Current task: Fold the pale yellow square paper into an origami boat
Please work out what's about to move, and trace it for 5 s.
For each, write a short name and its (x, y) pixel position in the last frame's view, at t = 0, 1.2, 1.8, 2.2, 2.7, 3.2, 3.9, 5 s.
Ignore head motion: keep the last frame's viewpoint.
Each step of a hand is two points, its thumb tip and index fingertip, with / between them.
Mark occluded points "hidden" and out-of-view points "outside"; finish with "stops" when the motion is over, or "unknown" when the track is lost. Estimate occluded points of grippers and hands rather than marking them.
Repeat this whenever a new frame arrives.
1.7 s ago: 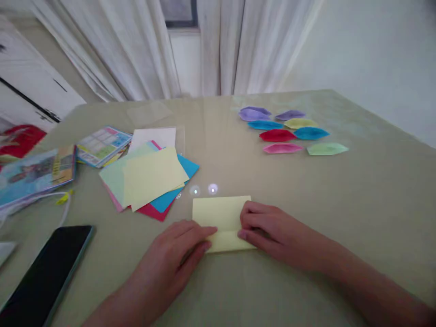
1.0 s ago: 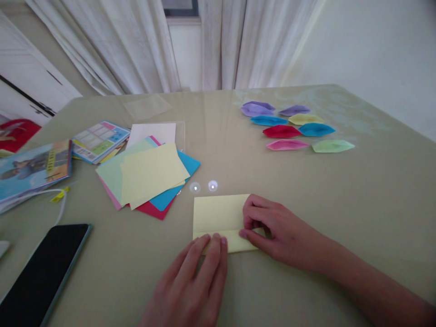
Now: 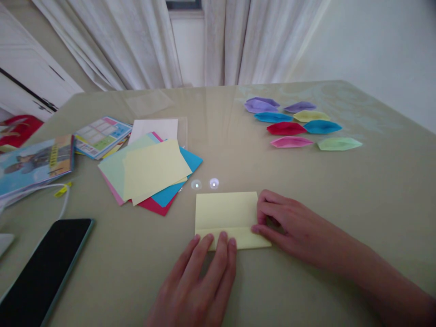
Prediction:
pale yellow origami paper: (229, 220) (230, 220) (229, 220) (229, 220) (226, 229) (232, 232) (230, 215) (226, 213)
left hand: (220, 274)/(235, 245) (217, 272)/(238, 246) (181, 253)/(207, 252) (218, 256)/(237, 247) (188, 224)/(194, 231) (212, 240)/(228, 218) (213, 228)/(218, 214) (216, 252)/(231, 230)
right hand: (254, 227)/(266, 233) (249, 259)/(259, 267) (272, 257)/(284, 273) (260, 248)/(277, 259) (258, 243)/(261, 240) (235, 236)/(229, 206) (236, 254)/(218, 222) (236, 213)/(244, 215)

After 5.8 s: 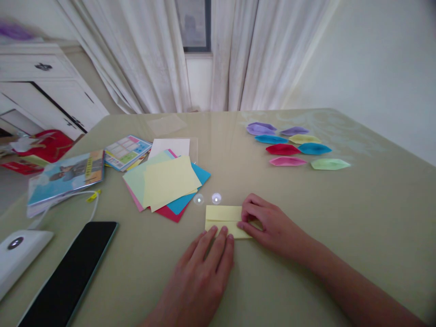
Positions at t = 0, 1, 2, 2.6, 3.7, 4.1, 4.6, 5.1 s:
left hand: (225, 259)/(235, 237) (231, 257)/(231, 234) (237, 263)/(232, 233) (236, 266)/(233, 233) (236, 266)/(231, 233) (235, 265)/(231, 232) (235, 263)/(231, 229) (236, 262)/(232, 227)
right hand: (241, 223)/(246, 226) (238, 225)/(233, 222) (241, 221)/(232, 222) (242, 222)/(232, 221) (240, 224)/(232, 221) (236, 225)/(235, 224) (248, 257)/(236, 223) (270, 252)/(259, 221)

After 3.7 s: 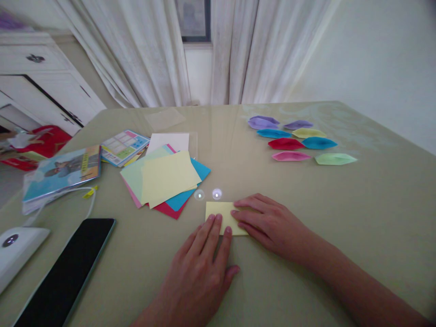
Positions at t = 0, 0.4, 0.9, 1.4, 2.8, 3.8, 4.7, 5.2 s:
pale yellow origami paper: (230, 218) (231, 218) (235, 217) (236, 218) (219, 218) (230, 262) (232, 203) (227, 203)
left hand: (237, 263)/(232, 230) (236, 262)/(232, 229) (236, 260)/(232, 225) (236, 258)/(233, 224) (210, 215)/(216, 201) (237, 252)/(236, 249) (211, 216)/(206, 196) (206, 213)/(208, 199)
right hand: (241, 221)/(233, 218) (237, 222)/(236, 220) (250, 253)/(237, 219) (272, 250)/(261, 218) (234, 191)/(231, 179) (233, 216)/(239, 224) (258, 177)/(254, 179) (229, 226)/(228, 227)

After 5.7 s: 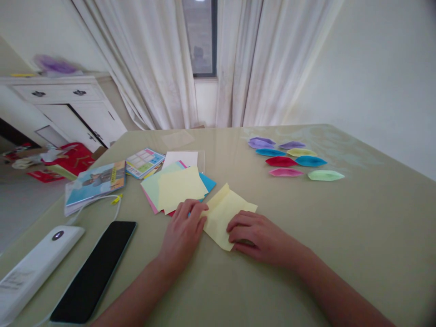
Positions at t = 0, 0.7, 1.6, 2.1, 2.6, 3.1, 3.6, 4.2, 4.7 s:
left hand: (202, 215)/(207, 211) (219, 238)/(219, 225) (221, 239)/(226, 236) (228, 250)/(228, 253) (225, 253)/(228, 255) (225, 256)/(227, 256) (225, 253)/(226, 254) (226, 257)/(228, 253) (225, 257)/(229, 252)
right hand: (232, 247)/(232, 248) (232, 241)/(233, 243) (234, 235)/(233, 238) (234, 237)/(234, 239) (233, 236)/(232, 237) (236, 234)/(234, 235) (237, 234)/(235, 236) (236, 236)/(234, 235) (241, 234)/(236, 236)

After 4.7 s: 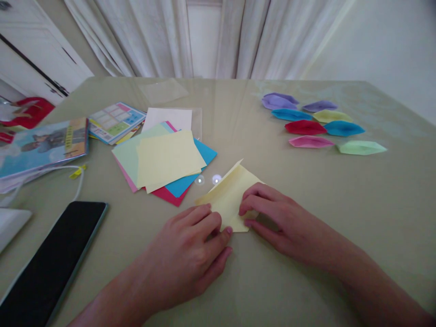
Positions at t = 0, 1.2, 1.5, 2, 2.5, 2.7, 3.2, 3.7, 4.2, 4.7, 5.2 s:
left hand: (229, 248)/(233, 240) (223, 252)/(229, 247) (220, 236)/(216, 243) (211, 209)/(221, 204) (224, 232)/(226, 234) (235, 245)/(236, 222) (228, 229)/(227, 233) (230, 224)/(226, 229) (228, 230)/(228, 226) (228, 227)/(227, 227) (231, 233)/(228, 223)
right hand: (250, 220)/(243, 222) (245, 245)/(246, 253) (259, 228)/(264, 239) (270, 223)/(254, 218) (249, 239)/(243, 232) (248, 228)/(243, 226) (249, 235)/(248, 239) (251, 252)/(247, 252) (250, 258)/(246, 255) (253, 257)/(248, 256) (253, 252)/(248, 253)

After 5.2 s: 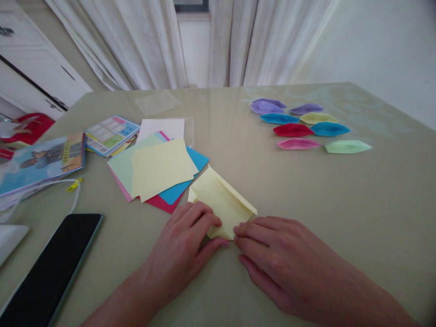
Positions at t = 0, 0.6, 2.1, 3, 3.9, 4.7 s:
pale yellow origami paper: (221, 204) (221, 204) (221, 203) (221, 203) (220, 203) (239, 214)
left hand: (224, 237)/(221, 227) (223, 233)/(223, 225) (219, 228)/(219, 217) (220, 227)/(222, 217) (219, 231)/(228, 222) (196, 205)/(214, 199)
right hand: (245, 255)/(241, 256) (244, 255)/(239, 254) (242, 256)/(240, 256) (237, 256)/(239, 258) (241, 226)/(248, 231) (263, 229)/(253, 232)

